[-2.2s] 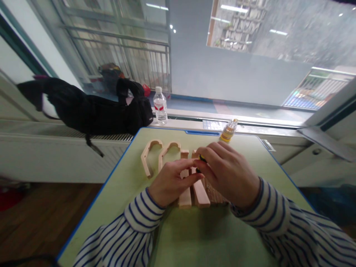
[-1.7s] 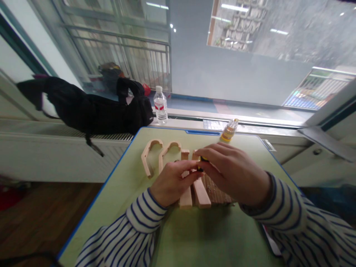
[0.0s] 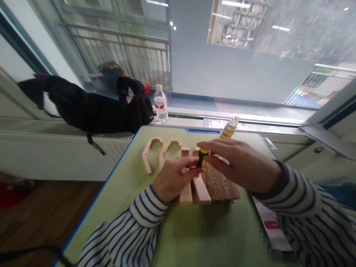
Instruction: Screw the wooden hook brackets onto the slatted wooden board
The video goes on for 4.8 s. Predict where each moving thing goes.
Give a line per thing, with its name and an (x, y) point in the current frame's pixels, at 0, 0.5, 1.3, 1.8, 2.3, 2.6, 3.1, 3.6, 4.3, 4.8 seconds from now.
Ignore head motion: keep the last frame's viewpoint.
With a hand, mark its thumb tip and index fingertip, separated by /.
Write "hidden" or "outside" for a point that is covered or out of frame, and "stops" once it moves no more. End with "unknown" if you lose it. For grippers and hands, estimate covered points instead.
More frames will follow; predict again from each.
right hand: (209, 158)/(197, 148) (206, 161)/(199, 153) (204, 162)/(198, 153) (210, 161)/(197, 160) (212, 161)/(197, 158) (211, 163)/(198, 156) (210, 163)/(199, 157) (210, 162)/(200, 156) stops

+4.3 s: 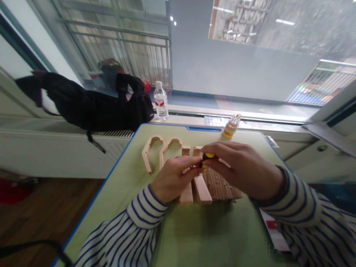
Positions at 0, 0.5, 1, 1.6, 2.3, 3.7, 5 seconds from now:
yellow and black screwdriver: (205, 159) (205, 157) (204, 158) (203, 160) (203, 158) (199, 156) (202, 162)
left hand: (201, 170)/(206, 161) (202, 169)/(203, 158) (200, 169)/(202, 159) (201, 170)/(202, 159) (207, 204)/(204, 187) (196, 186)/(203, 187) unknown
right hand: (207, 162)/(200, 156) (206, 162)/(199, 154) (205, 162)/(192, 151) (205, 166)/(193, 153) (208, 164)/(197, 154) (210, 165)/(196, 152) (196, 171)/(192, 168)

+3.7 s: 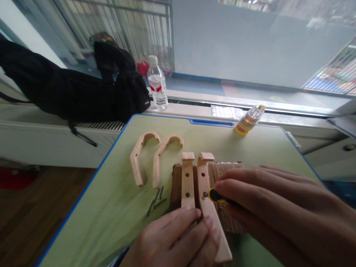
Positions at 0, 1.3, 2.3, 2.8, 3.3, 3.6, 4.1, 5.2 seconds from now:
yellow and black screwdriver: (219, 197) (221, 199) (222, 195) (222, 192) (222, 190) (223, 190) (234, 207) (226, 204)
right hand: (243, 221)/(215, 193) (211, 220)/(203, 210) (217, 207)/(205, 197) (216, 206)/(207, 198) (217, 205)/(205, 182) (221, 201)/(208, 187) (227, 222)/(217, 209) (239, 247)/(226, 231)

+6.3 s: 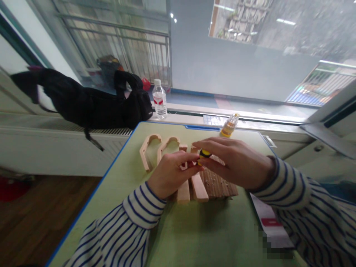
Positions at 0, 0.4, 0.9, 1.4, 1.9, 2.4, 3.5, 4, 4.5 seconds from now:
right hand: (202, 162)/(193, 150) (202, 160)/(192, 154) (200, 159)/(192, 152) (198, 160)/(191, 152) (202, 160)/(193, 156) (201, 159)/(196, 156) (204, 160)/(196, 161) (204, 160)/(194, 155) (204, 160)/(195, 154)

